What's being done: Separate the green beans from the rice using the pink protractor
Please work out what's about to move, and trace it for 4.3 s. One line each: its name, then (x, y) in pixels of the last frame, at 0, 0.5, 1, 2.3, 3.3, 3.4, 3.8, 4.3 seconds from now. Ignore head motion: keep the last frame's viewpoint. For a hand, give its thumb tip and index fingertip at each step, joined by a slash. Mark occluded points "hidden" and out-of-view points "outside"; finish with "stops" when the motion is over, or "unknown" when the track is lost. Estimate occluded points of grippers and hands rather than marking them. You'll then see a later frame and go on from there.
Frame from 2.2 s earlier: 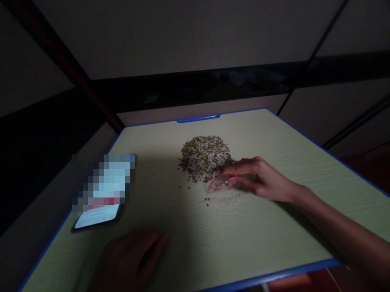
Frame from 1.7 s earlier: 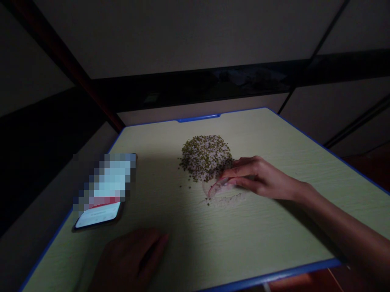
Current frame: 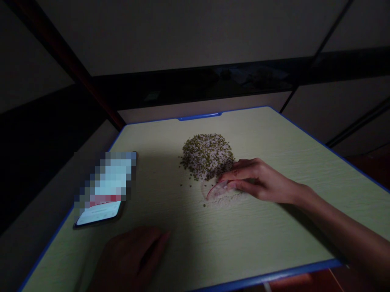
pink transparent protractor: (218, 191) (219, 195) (214, 188) (215, 193) (214, 195) (213, 193) (207, 193) (212, 200)
right hand: (229, 186)/(216, 187) (230, 190)/(215, 193) (227, 183)/(213, 186) (226, 187)/(213, 190) (225, 191)/(211, 194) (225, 189)/(211, 192) (220, 187)/(205, 189) (224, 200)/(218, 203)

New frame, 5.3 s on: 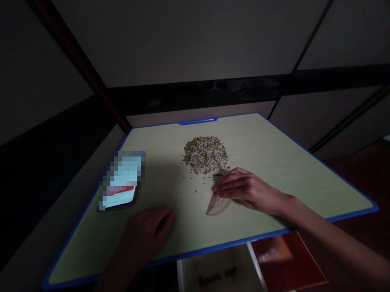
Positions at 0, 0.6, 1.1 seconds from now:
pink transparent protractor: (218, 204) (239, 218) (218, 213)
right hand: (227, 197)/(214, 200) (254, 215)/(237, 214) (225, 206)/(215, 206)

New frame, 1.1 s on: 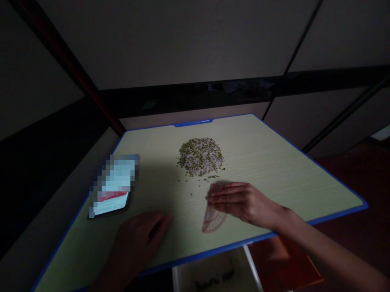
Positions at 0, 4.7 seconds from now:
pink transparent protractor: (213, 217) (251, 179)
small batch of white rice grains: (216, 207) (260, 197)
right hand: (220, 210)/(210, 210) (259, 176)/(245, 172)

